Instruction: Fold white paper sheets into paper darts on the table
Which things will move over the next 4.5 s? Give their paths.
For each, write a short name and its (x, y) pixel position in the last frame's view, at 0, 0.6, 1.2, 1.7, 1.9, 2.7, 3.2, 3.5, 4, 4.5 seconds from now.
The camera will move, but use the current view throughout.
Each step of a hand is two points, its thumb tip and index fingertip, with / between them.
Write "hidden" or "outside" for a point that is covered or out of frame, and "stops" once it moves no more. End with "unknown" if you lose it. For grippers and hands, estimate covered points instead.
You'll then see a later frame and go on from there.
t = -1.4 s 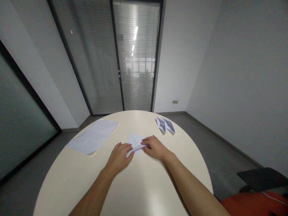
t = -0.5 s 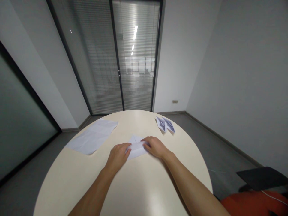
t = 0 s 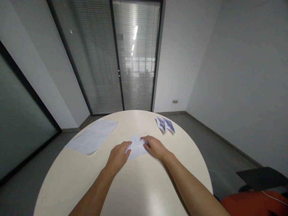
left hand: (128, 149)/(131, 143) (128, 149)/(133, 145) (129, 151)/(134, 150) (129, 151)/(135, 150) (128, 151)/(135, 149) (131, 150)/(134, 145) (132, 150)/(135, 146) (133, 150)/(135, 146) (126, 146)/(125, 150) (136, 151)/(136, 147)
right hand: (145, 145)/(141, 139) (146, 144)/(141, 138) (151, 142)/(143, 135) (150, 141)/(144, 137) (139, 151)/(134, 146) (138, 153)/(136, 143) (137, 152)/(136, 144) (137, 151)/(136, 141) (139, 150)/(137, 141) (139, 150)/(136, 146)

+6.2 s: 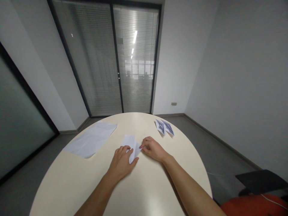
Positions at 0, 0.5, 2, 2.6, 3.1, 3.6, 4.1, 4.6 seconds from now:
folded white paper sheet: (134, 150) (135, 147) (133, 149) (137, 151) (136, 153) (138, 157) (137, 155) (136, 152)
left hand: (136, 157)/(135, 152) (133, 157)/(137, 154) (122, 146)/(121, 141) (134, 159)/(135, 150) (135, 158)/(137, 152) (134, 161)/(138, 156) (136, 161)/(137, 152) (132, 157)/(132, 149)
right hand: (143, 149)/(140, 149) (142, 152)/(138, 148) (145, 140)/(144, 136) (146, 143)/(145, 140) (138, 152)/(133, 146) (140, 153)/(133, 147) (140, 150)/(136, 145) (144, 146)/(143, 143)

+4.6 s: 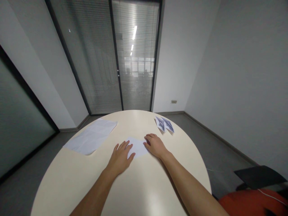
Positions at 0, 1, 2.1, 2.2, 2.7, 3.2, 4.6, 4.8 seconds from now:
left hand: (133, 153)/(133, 146) (133, 153)/(133, 145) (132, 152)/(131, 143) (132, 152)/(131, 143) (132, 151)/(130, 142) (121, 146)/(120, 141) (120, 146)/(121, 142) (120, 146)/(123, 145)
right hand: (145, 143)/(144, 140) (146, 142)/(144, 139) (146, 143)/(144, 145) (146, 143)/(144, 146) (143, 149)/(144, 150) (146, 144)/(145, 146) stops

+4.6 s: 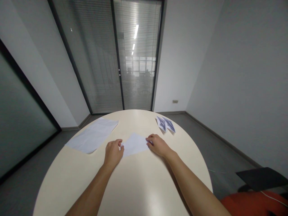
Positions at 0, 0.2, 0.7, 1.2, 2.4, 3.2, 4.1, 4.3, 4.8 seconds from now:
left hand: (121, 146)/(122, 141) (122, 145)/(124, 144) (123, 147)/(125, 146) (129, 149)/(125, 148) (133, 151)/(127, 144) (131, 150)/(131, 145) (127, 145)/(128, 144) (126, 145)/(128, 145) (123, 145)/(125, 140)
right hand: (148, 143)/(146, 144) (148, 143)/(146, 143) (148, 143)/(146, 141) (148, 143)/(146, 141) (147, 143)/(147, 144) (146, 144)/(147, 144) (148, 142)/(147, 134) stops

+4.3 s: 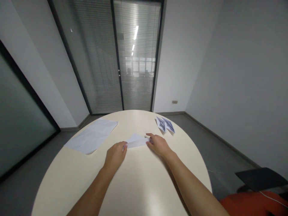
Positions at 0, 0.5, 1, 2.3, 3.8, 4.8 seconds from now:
folded white paper sheet: (136, 142) (136, 142) (135, 142) (135, 141) (135, 141) (135, 148)
left hand: (125, 146)/(127, 145) (122, 146)/(125, 140) (122, 146)/(124, 140) (129, 147)/(131, 145) (134, 149)/(135, 144) (132, 151)/(131, 145)
right hand: (148, 142)/(147, 134) (150, 140)/(148, 134) (151, 140)/(148, 134) (140, 151)/(140, 140) (140, 149)/(135, 146) (140, 150)/(136, 148)

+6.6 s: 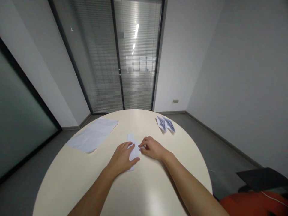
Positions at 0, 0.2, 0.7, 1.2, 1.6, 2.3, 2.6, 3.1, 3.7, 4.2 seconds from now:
folded white paper sheet: (135, 151) (135, 148) (134, 146) (135, 145) (135, 144) (135, 144) (137, 144) (139, 146) (137, 143) (135, 142)
left hand: (138, 158)/(136, 146) (136, 155)/(137, 146) (134, 154)/(136, 148) (134, 154)/(136, 149) (134, 154)/(136, 150) (133, 152)/(136, 150) (134, 151)/(138, 150) (135, 152)/(139, 150) (131, 144)/(134, 144) (128, 141)/(130, 141)
right hand: (141, 149)/(139, 147) (142, 150)/(139, 150) (142, 150)/(138, 148) (142, 151)/(138, 149) (143, 152)/(137, 148) (141, 149)/(138, 148) (141, 153)/(137, 144) (144, 146)/(140, 145) (143, 142)/(143, 143) (142, 144)/(141, 141)

